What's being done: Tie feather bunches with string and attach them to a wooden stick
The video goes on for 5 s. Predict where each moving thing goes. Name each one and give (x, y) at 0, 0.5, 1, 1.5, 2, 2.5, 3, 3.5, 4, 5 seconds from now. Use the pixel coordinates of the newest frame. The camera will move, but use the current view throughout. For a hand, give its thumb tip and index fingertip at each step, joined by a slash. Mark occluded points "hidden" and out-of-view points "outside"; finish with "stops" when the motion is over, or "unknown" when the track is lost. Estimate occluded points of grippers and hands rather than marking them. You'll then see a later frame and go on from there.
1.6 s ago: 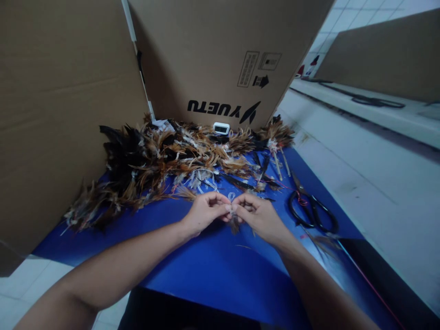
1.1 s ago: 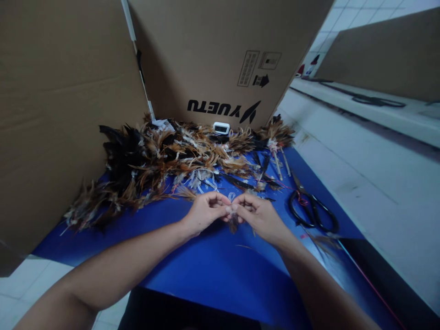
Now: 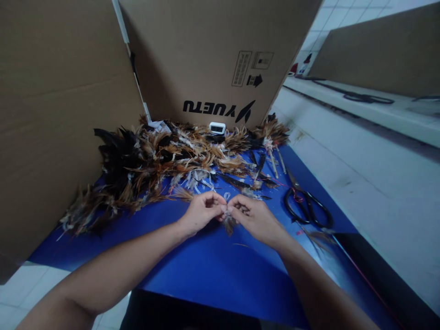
right hand: (231, 207)/(229, 213) (231, 206)/(230, 211) (231, 205)/(231, 209) (231, 204)/(231, 209) (232, 202)/(232, 206) (232, 205)/(231, 208) (229, 205)/(233, 210) (233, 207)/(238, 212) (228, 205)/(232, 209) (232, 198)/(234, 200)

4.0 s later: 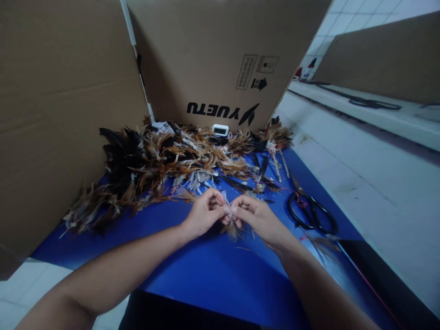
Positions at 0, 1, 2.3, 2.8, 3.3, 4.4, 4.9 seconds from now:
white string strip: (225, 199) (229, 197) (236, 202) (237, 206) stops
left hand: (232, 208)/(223, 204) (233, 212)/(229, 208) (230, 203)/(227, 203) (229, 204)/(224, 197) (231, 205)/(222, 199) (235, 211)/(231, 204) (235, 212)/(232, 209)
right hand: (230, 208)/(234, 212) (235, 201)/(237, 203) (248, 194)/(247, 197) (245, 194)/(248, 192) (245, 203)/(240, 185) (236, 205)/(233, 209) (237, 203)/(236, 208)

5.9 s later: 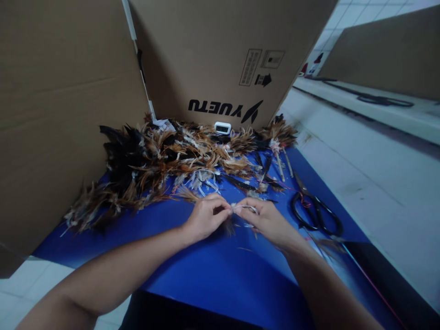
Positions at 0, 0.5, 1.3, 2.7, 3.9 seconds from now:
white string strip: (242, 208) (241, 209) (234, 209) stops

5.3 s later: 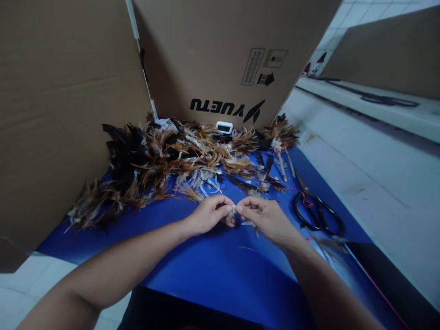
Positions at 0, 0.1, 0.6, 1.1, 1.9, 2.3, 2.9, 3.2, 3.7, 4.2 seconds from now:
small brown feather bunch: (232, 220) (232, 220) (229, 222) (231, 229) (231, 228) (235, 226) (232, 224) (224, 216) (218, 209) (216, 207)
white string strip: (235, 211) (235, 211) (235, 210) (234, 211) (235, 211) (235, 211) (235, 206) (234, 200) (235, 197) (233, 196)
left hand: (237, 207)/(234, 211) (238, 207)/(235, 211) (237, 210)/(233, 209) (235, 209)/(233, 208) (234, 210)/(233, 208) (234, 210)/(233, 208) (231, 205)/(230, 207) (228, 197)/(225, 200) (226, 193)/(221, 195) (225, 191)/(219, 194)
right hand: (238, 207)/(239, 212) (238, 206)/(239, 212) (236, 207)/(237, 213) (236, 206)/(238, 212) (236, 205)/(241, 213) (236, 204)/(240, 213) (239, 204)/(242, 211) (243, 200)/(246, 207) (245, 199)/(248, 205) (246, 197)/(249, 204)

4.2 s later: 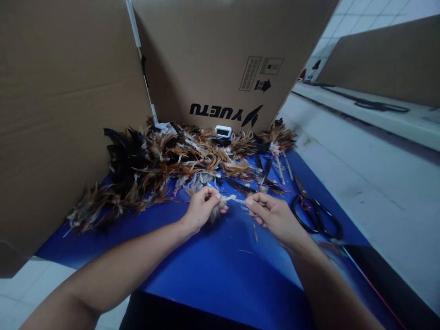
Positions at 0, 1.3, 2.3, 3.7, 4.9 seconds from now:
small brown feather bunch: (216, 210) (221, 185) (212, 169) (218, 173) (218, 177)
white string strip: (232, 199) (221, 207) (231, 200) (228, 216) (238, 217)
large black scissors: (310, 210) (310, 210) (305, 209) hidden (279, 241)
left hand: (224, 194)/(218, 197) (224, 193)/(227, 197) (217, 182)/(221, 185) (221, 186)/(226, 189) (223, 189)/(229, 183)
right hand: (245, 200)/(248, 207) (227, 215)/(221, 216) (299, 216)/(295, 214) unknown

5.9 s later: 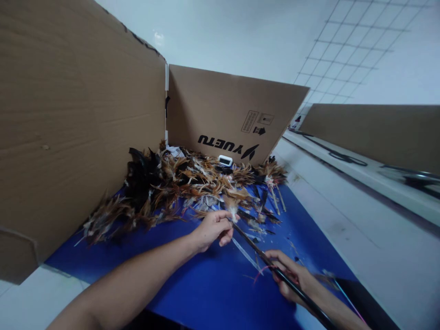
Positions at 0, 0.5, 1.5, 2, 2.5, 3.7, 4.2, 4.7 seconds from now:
small brown feather bunch: (232, 210) (233, 211) (221, 214) (221, 214) (221, 214) (221, 214) hidden hidden
white string strip: (244, 253) (245, 256) (247, 291) (247, 263) (245, 244) (276, 288) (275, 279) (275, 279)
large black scissors: (276, 270) (277, 270) (276, 261) (276, 269) hidden (310, 246) (311, 244) (312, 235)
left hand: (234, 226)/(241, 217) (234, 230)/(243, 220) (255, 250)/(250, 250) (243, 228)/(239, 235) (232, 214)/(232, 221) (284, 266)/(283, 253) (209, 211)/(212, 212) (199, 202)/(204, 199)
right hand: (272, 281)/(262, 262) (272, 277)/(264, 268) (270, 270)/(263, 253) (263, 275)/(268, 244) unknown

